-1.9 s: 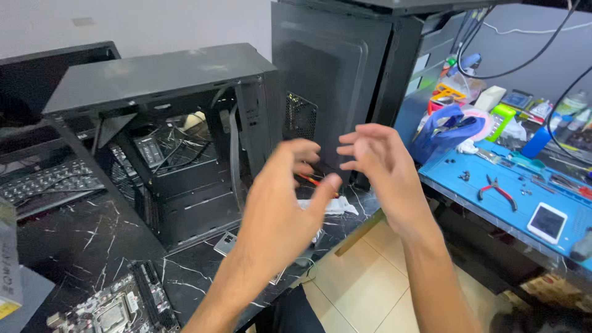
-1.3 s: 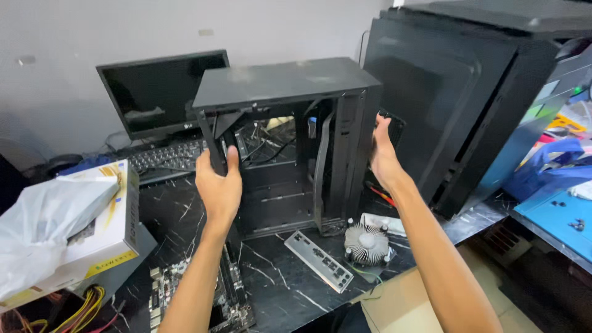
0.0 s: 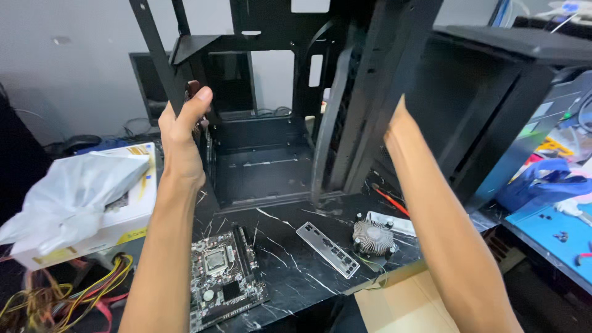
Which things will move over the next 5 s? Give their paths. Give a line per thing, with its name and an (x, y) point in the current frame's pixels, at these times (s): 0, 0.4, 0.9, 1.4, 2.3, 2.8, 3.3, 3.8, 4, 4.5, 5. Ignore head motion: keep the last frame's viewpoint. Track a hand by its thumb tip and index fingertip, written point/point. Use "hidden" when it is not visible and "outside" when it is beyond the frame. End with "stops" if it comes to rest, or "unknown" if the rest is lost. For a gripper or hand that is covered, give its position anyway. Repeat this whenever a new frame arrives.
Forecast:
open black computer case frame: (287, 88) (405, 134) (309, 128) hidden outside (494, 274) (473, 279) (499, 250) stops
black case side panel: (523, 42) (523, 42) (523, 42) (523, 42) (523, 42) (523, 42) (523, 42) (523, 42) (523, 42) (523, 42) outside
left hand: (210, 98)/(207, 96) (278, 129)/(272, 110) (263, 134)/(260, 130) outside (441, 97)/(457, 132) (406, 267)/(409, 249) (417, 269)/(420, 257) (395, 201)/(405, 217) (370, 160)/(359, 138) unknown
right hand: (419, 82)/(393, 89) (545, 123)/(521, 128) (379, 126)/(377, 133) unknown

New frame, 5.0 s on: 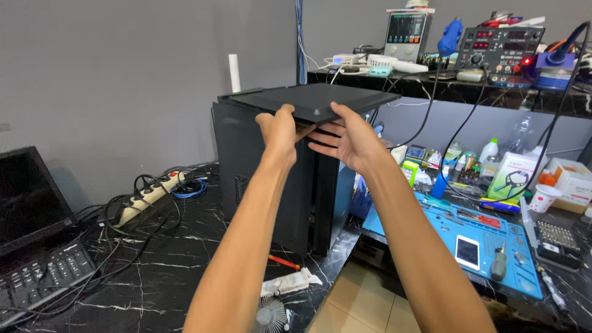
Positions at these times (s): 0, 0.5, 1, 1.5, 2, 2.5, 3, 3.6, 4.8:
black case side panel: (310, 100) (286, 92) (567, 212) outside outside outside outside stops
left hand: (294, 109)/(267, 119) (239, 131)/(215, 124) (423, 218)/(427, 186) outside outside outside outside outside outside/(233, 328)
right hand: (331, 104)/(327, 120) (405, 90)/(392, 100) outside outside outside outside outside outside outside/(274, 284)

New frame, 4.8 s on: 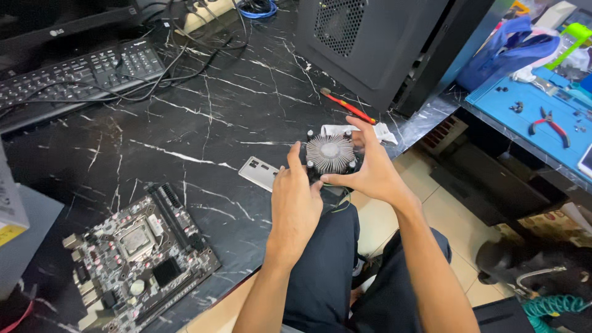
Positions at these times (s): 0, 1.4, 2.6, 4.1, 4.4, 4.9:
round finned CPU cooler: (330, 154) (328, 130) hidden hidden hidden hidden
left hand: (318, 191)/(296, 150) (318, 195)/(313, 172) outside unknown
right hand: (325, 185)/(347, 121) (314, 147)/(351, 122) outside unknown

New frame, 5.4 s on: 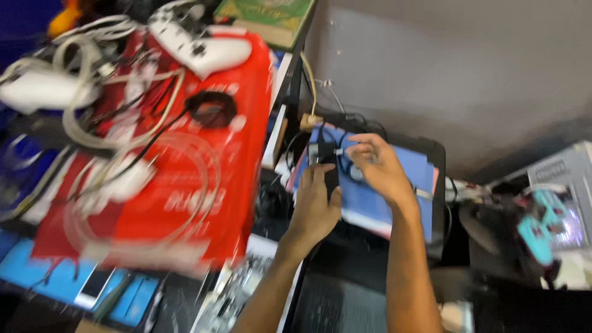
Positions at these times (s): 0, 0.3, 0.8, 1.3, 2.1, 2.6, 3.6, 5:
left hand: (339, 193)/(334, 170) (328, 141)/(318, 126) (308, 129)/(304, 132) (303, 134)/(297, 137) (328, 130)/(325, 127) (325, 133)/(321, 133) (368, 273)/(364, 245) outside
right hand: (351, 158)/(350, 144) (344, 106)/(337, 104) (328, 127)/(321, 126) (320, 132)/(324, 127) (341, 126)/(339, 123) (365, 141)/(366, 138) (345, 122)/(349, 122) outside

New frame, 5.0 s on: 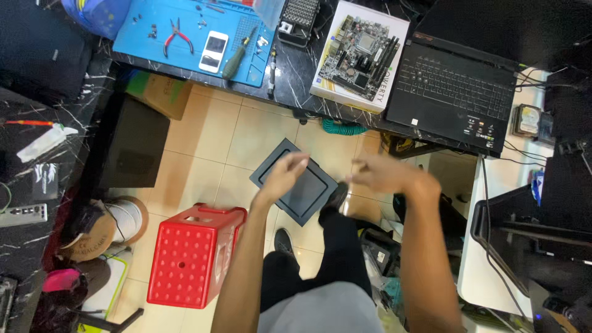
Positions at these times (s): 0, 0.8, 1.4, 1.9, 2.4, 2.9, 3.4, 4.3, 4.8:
open black computer case frame: hidden (299, 196) (282, 173) (254, 141) (272, 145) stops
black case side panel: (296, 183) (294, 182) (279, 167) (245, 133) stops
left hand: (306, 165)/(310, 160) (270, 190)/(255, 191) (261, 170)/(255, 175) (228, 143)/(228, 147) (306, 176)/(304, 173) (339, 122)/(329, 106) (332, 120)/(327, 98) (329, 123)/(326, 108) (342, 154)/(342, 147)
right hand: (349, 180)/(351, 168) (320, 196)/(327, 193) (293, 179)/(305, 173) (265, 141)/(275, 136) (317, 150)/(318, 147) (356, 106)/(367, 99) (355, 97)/(364, 84) (359, 104)/(361, 102) (354, 98)/(364, 98)

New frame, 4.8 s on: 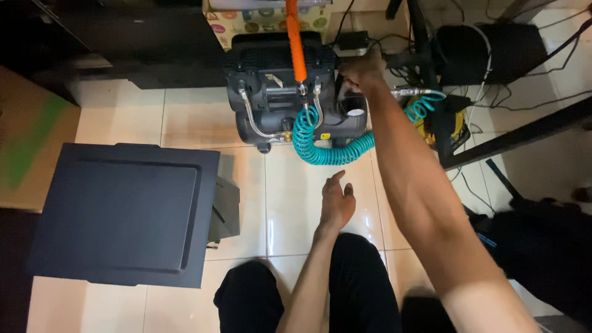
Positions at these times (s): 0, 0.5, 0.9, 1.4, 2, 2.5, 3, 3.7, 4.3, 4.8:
black case side panel: (125, 216) (125, 216) (125, 216) (125, 216) (118, 228) (317, 263) (388, 283) (370, 273) outside hidden
left hand: (348, 189)/(343, 174) (341, 179)/(337, 168) (280, 246)/(278, 230) outside/(136, 323) (116, 285)/(129, 283) (321, 325)/(305, 303) (373, 313)/(359, 311) (370, 307)/(352, 292) outside outside
right hand: (337, 72)/(355, 66) (341, 61)/(340, 64) (309, 229)/(312, 213) (183, 317)/(207, 291) (151, 280)/(175, 265) (353, 321)/(359, 297) (382, 306)/(394, 300) (360, 304)/(367, 308) outside outside

